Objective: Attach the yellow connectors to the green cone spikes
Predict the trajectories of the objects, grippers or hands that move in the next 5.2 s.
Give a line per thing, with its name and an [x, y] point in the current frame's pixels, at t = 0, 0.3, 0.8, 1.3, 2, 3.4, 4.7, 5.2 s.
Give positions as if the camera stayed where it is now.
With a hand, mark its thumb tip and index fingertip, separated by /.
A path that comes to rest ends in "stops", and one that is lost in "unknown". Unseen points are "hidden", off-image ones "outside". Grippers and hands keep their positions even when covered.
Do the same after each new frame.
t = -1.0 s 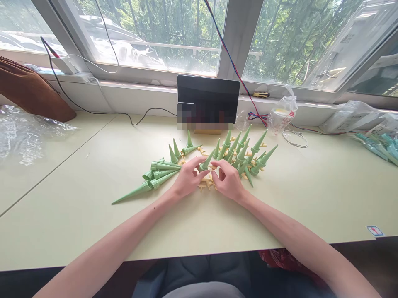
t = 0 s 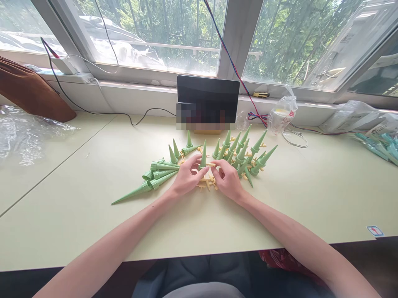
right hand: [213, 169]/[210, 165] [213, 168]/[209, 168] [212, 169]/[210, 170] [211, 169]/[210, 173] [212, 169]/[211, 172] [212, 169]/[211, 174] [215, 167]/[213, 164] [213, 168]/[212, 168]

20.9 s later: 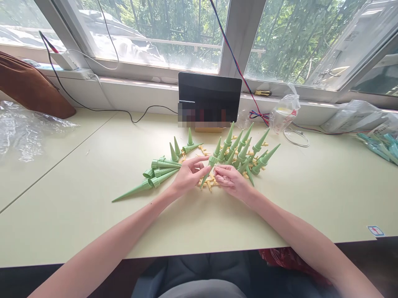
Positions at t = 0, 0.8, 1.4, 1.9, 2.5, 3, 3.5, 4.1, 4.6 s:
left hand: [213, 167]/[212, 158] [212, 168]/[213, 160] [213, 168]/[213, 157] [213, 167]/[213, 160] [212, 168]/[212, 160] [213, 166]/[213, 161] [214, 167]/[216, 165] [213, 165]/[212, 174] [214, 168]/[215, 176]

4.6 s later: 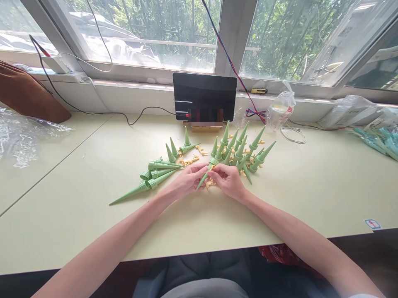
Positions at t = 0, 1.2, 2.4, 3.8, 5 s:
green cone spike: [206, 172] [200, 162] [193, 157] [186, 151] [194, 164]
small yellow connector: [213, 166] [208, 157] [198, 156] hidden hidden
left hand: [211, 168]/[212, 175] [203, 158]/[203, 152] [195, 156]/[193, 147] [184, 149]/[185, 143] [198, 164]/[199, 164]
right hand: [207, 173]/[212, 179] [213, 167]/[214, 172] [207, 175]/[206, 173] [199, 173]/[196, 173] [199, 155]/[198, 158]

